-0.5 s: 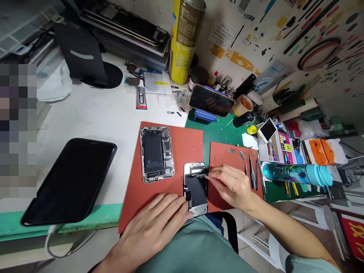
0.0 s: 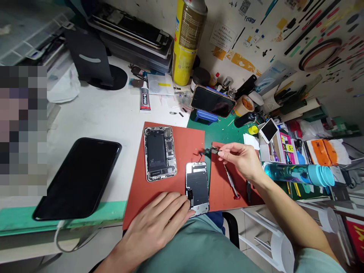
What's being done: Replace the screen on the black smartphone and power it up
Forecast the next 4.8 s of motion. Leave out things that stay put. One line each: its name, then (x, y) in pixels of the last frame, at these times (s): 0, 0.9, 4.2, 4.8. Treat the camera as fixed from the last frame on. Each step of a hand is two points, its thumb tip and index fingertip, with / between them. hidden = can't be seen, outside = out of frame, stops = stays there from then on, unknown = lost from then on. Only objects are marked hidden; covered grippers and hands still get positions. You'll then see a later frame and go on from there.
earpiece speaker flex cable: (209, 152) (199, 154) stops
left hand: (189, 209)/(189, 205) (173, 209)/(191, 203) (70, 133)/(72, 117) (137, 55)/(131, 40)
right hand: (217, 154)/(218, 154) (213, 188)/(211, 178) unknown

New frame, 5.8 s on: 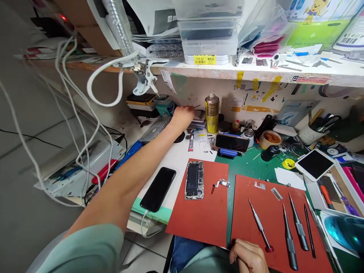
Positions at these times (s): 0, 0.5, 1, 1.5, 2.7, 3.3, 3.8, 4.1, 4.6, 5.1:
black replacement phone screen: (193, 114) (174, 161) (203, 235) (212, 233) (220, 222) (217, 217) stops
left hand: (196, 115)/(193, 112) (155, 154)/(157, 153) (197, 205)/(194, 208) (205, 204)/(200, 206) (195, 220)/(201, 214) (215, 244)/(201, 246) (214, 246)/(212, 246) (212, 247)/(216, 248) (210, 243)/(217, 245) (210, 242)/(217, 243)
right hand: (239, 247)/(233, 267) (224, 238)/(216, 240) (221, 220)/(191, 227) (231, 218)/(199, 229) (231, 229)/(228, 235) (232, 224)/(235, 237) (232, 187)/(231, 184) (229, 186)/(229, 183) (229, 187)/(229, 186) (225, 187)/(230, 193)

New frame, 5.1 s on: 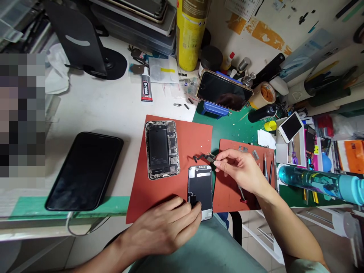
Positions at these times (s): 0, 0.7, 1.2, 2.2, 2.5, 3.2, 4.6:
earpiece speaker flex cable: (206, 158) (201, 171) (201, 171) (204, 170) (203, 170) (201, 169) (200, 168)
left hand: (192, 220)/(199, 215) (197, 229)/(201, 217) (197, 228)/(200, 216) (186, 193)/(205, 182) (189, 193)/(207, 180) (192, 196)/(203, 185) (191, 195)/(203, 182)
right hand: (213, 162)/(215, 165) (206, 169)/(208, 172) (206, 166)/(209, 171) (208, 167)/(213, 169) stops

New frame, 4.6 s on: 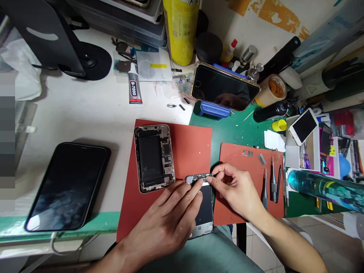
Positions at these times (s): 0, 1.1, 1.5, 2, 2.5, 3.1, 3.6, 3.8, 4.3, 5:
black replacement phone screen: (202, 206) (203, 206) (204, 209) (203, 212) (201, 214) (200, 212) (196, 216) stops
silver screwdriver with red cap: hidden hidden (243, 191) (249, 194) (260, 183) (237, 153) (226, 195) (221, 200) (225, 205) (225, 206)
left hand: (189, 209)/(201, 194) (188, 207)/(202, 195) (189, 208)/(200, 204) (190, 209)/(199, 213) (189, 216)/(197, 216) (186, 216)/(189, 220) (183, 199)/(184, 197) (186, 204)/(186, 202) (183, 204)/(187, 206) (183, 208)/(190, 206)
right hand: (207, 176)/(212, 180) (218, 177)/(220, 180) (249, 203)/(250, 201) (255, 208)/(251, 206) (264, 181)/(273, 175) (240, 151)/(245, 151) (240, 196)/(244, 190) (234, 200)/(238, 195) (238, 206)/(242, 201) (236, 208)/(241, 202)

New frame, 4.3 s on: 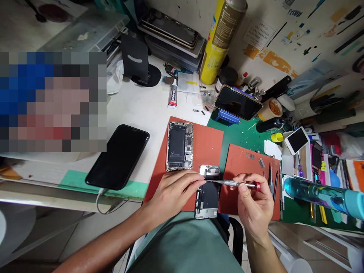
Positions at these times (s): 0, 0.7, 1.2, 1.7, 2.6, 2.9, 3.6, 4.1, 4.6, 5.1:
silver screwdriver with red cap: (233, 183) (232, 184) (236, 184) (242, 177) (237, 174) (232, 170) (230, 170) (231, 170) (241, 154) (239, 168)
left hand: (199, 181)/(203, 182) (200, 183)/(205, 182) (205, 190)/(202, 183) (215, 201)/(217, 179) (216, 202)/(216, 177) (216, 201)/(216, 177) (217, 203)/(213, 180) (217, 204)/(214, 179) (216, 203)/(216, 178) (199, 178)/(204, 174)
right hand: (242, 184)/(246, 181) (240, 187)/(245, 183) (245, 186)/(249, 182) (243, 181)/(252, 175) (237, 179)/(243, 169) (235, 174)/(233, 169) (228, 171)/(225, 169) (227, 171)/(226, 170) (240, 154)/(247, 153) (243, 164)/(250, 166)

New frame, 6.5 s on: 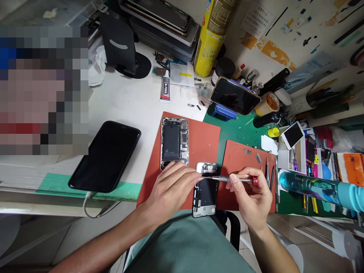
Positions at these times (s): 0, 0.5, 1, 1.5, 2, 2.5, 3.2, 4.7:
silver screwdriver with red cap: (229, 179) (227, 177) (228, 179) (228, 179) (239, 178) (238, 176) (232, 172) (243, 174)
left hand: (197, 177)/(203, 178) (197, 178)/(202, 179) (198, 178)/(202, 180) (199, 180)/(202, 179) (203, 196)/(204, 191) (207, 198)/(205, 190) stops
right hand: (232, 177)/(238, 176) (232, 175)/(237, 175) (231, 177)/(237, 177) (231, 176)/(237, 177) (240, 179)/(244, 177) (238, 178)/(241, 175) (231, 175)/(227, 173) (240, 173)/(245, 173)

